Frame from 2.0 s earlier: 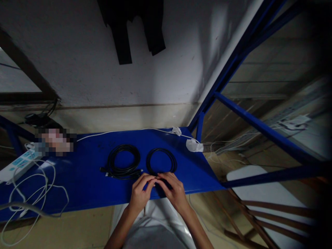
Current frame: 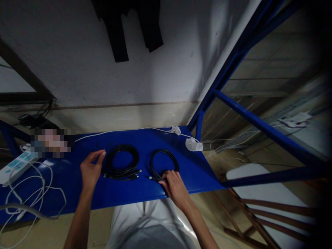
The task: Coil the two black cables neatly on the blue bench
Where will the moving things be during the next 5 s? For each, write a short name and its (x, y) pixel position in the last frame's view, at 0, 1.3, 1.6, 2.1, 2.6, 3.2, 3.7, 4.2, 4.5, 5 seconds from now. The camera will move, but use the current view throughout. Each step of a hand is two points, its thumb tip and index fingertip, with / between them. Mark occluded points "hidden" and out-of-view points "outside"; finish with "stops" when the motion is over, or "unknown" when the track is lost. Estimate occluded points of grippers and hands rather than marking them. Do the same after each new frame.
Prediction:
coiled black cable: (164, 165) (149, 159) (148, 162) (151, 159) stops
bundle of black cable coils: (122, 162) (147, 162) (147, 164) (151, 161) stops
left hand: (106, 153)/(105, 151) (134, 169)/(136, 159) (130, 173)/(130, 162) (145, 176)/(137, 158) (118, 180)/(116, 169) (114, 180)/(114, 173) stops
right hand: (160, 181)/(162, 179) (144, 173)/(147, 171) (145, 187)/(146, 170) (157, 178)/(162, 157) (175, 174)/(183, 159) (178, 170)/(183, 162) stops

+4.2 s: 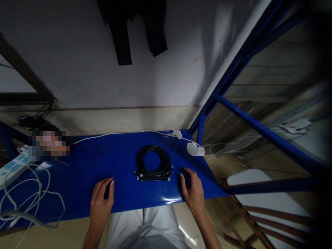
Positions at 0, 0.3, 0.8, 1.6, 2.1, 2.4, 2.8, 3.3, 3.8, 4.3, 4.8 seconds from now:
coiled black cable: (153, 162) (153, 162) (153, 162) (153, 162) (153, 162) (153, 162) (153, 162) (153, 162) (153, 163) (155, 162) (168, 159)
bundle of black cable coils: (153, 164) (153, 164) (153, 164) (153, 164) (153, 164) (153, 164) (153, 164) (153, 164) (153, 164) (153, 164) (167, 160)
left hand: (113, 185)/(114, 179) (113, 184)/(114, 179) (113, 184)/(114, 179) (113, 185)/(114, 179) (113, 184)/(114, 180) (113, 185)/(114, 180) (113, 184)/(114, 180) (115, 184)/(115, 178) (96, 152)/(85, 147) (101, 154)/(99, 149) (98, 156)/(98, 153)
right hand: (181, 176)/(184, 169) (181, 176)/(184, 169) (181, 176)/(184, 169) (181, 176)/(183, 169) (181, 176)/(184, 170) (181, 176)/(183, 170) (181, 176)/(184, 170) (181, 177)/(183, 170) (153, 179)/(153, 166) (156, 175)/(155, 170) (170, 171)/(169, 166)

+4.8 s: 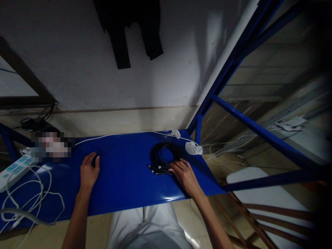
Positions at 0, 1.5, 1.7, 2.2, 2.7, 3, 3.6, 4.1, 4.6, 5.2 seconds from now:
coiled black cable: (168, 158) (131, 180) (131, 181) (130, 182) (128, 173) (129, 174) (134, 176) (133, 174) (132, 171) (131, 168)
left hand: (99, 157)/(98, 154) (97, 158)/(96, 154) (96, 158)/(96, 155) (98, 158)/(97, 156) (104, 162)/(105, 158) (135, 191)/(135, 180) (127, 196)/(129, 188) (117, 195)/(122, 184) (115, 188)/(126, 181) (108, 153)/(108, 149)
right hand: (170, 169)/(168, 165) (127, 204)/(127, 192) (132, 215)/(131, 192) (135, 215)/(134, 194) (124, 205)/(129, 182) (135, 196)/(134, 182) (134, 203)/(140, 189) (140, 192)/(136, 187) (151, 182)/(144, 171) (150, 176)/(148, 167)

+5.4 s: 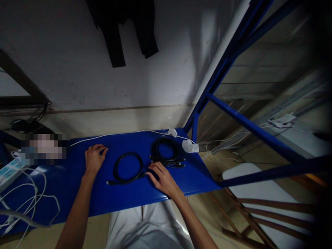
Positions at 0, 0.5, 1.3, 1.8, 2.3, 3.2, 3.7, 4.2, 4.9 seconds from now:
left hand: (106, 149)/(106, 148) (125, 171)/(128, 168) (134, 182)/(136, 175) (131, 182)/(133, 178) (135, 186)/(135, 178) (131, 179)/(134, 175) (134, 182)/(138, 174) (136, 179)/(138, 178) (138, 177)/(140, 177)
right hand: (149, 174)/(147, 169) (143, 178)/(140, 173) (137, 177)/(137, 176) (134, 184)/(133, 184) (136, 186)/(133, 186) (140, 185)/(137, 185) (137, 181)/(136, 182) (138, 180)/(140, 180) (139, 181)/(143, 177)

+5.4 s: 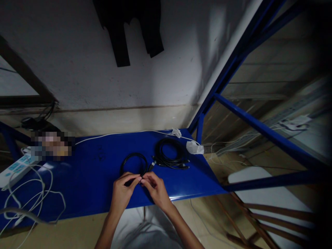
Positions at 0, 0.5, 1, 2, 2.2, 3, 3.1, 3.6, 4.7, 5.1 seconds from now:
left hand: (140, 178)/(141, 177) (137, 182)/(142, 179) (137, 180)/(140, 180) (138, 183)/(141, 180) (138, 183)/(140, 180) (140, 180)/(142, 183) (139, 179)/(141, 183) (138, 181)/(137, 184) (137, 185)/(137, 187) (131, 187)/(132, 189)
right hand: (142, 181)/(142, 179) (143, 180)/(141, 180) (142, 181)/(140, 182) (142, 182)/(138, 182) (142, 181)/(138, 184) (143, 180)/(142, 182) (143, 180)/(141, 182) (142, 184)/(140, 181) (147, 189)/(141, 183) (170, 168)/(169, 157)

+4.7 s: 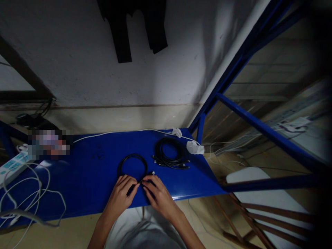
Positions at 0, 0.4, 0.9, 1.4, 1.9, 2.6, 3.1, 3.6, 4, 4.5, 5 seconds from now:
coiled black cable: (132, 169) (130, 171) (129, 171) (129, 171) (130, 171) (126, 183) (125, 170) stops
coiled black cable: hidden hidden hidden hidden hidden hidden hidden (171, 152) (171, 150) (151, 161) (128, 176)
left hand: (137, 185)/(137, 187) (130, 187)/(131, 189) (130, 188)/(130, 188) (130, 188)/(131, 188) (133, 191)/(138, 183) (118, 184)/(125, 178) (126, 152)/(130, 152) (129, 157)/(131, 153) (137, 167)/(141, 164) (137, 165)/(137, 156) (116, 178)/(115, 173)
right hand: (147, 189)/(141, 183) (170, 168)/(170, 157) (172, 165)/(170, 160) (171, 166)/(170, 162) (171, 167)/(170, 165) (133, 187)/(128, 183) (146, 163)/(145, 155) (171, 166)/(168, 161) (174, 160)/(171, 154) (155, 183)/(147, 174) (130, 195)/(123, 190)

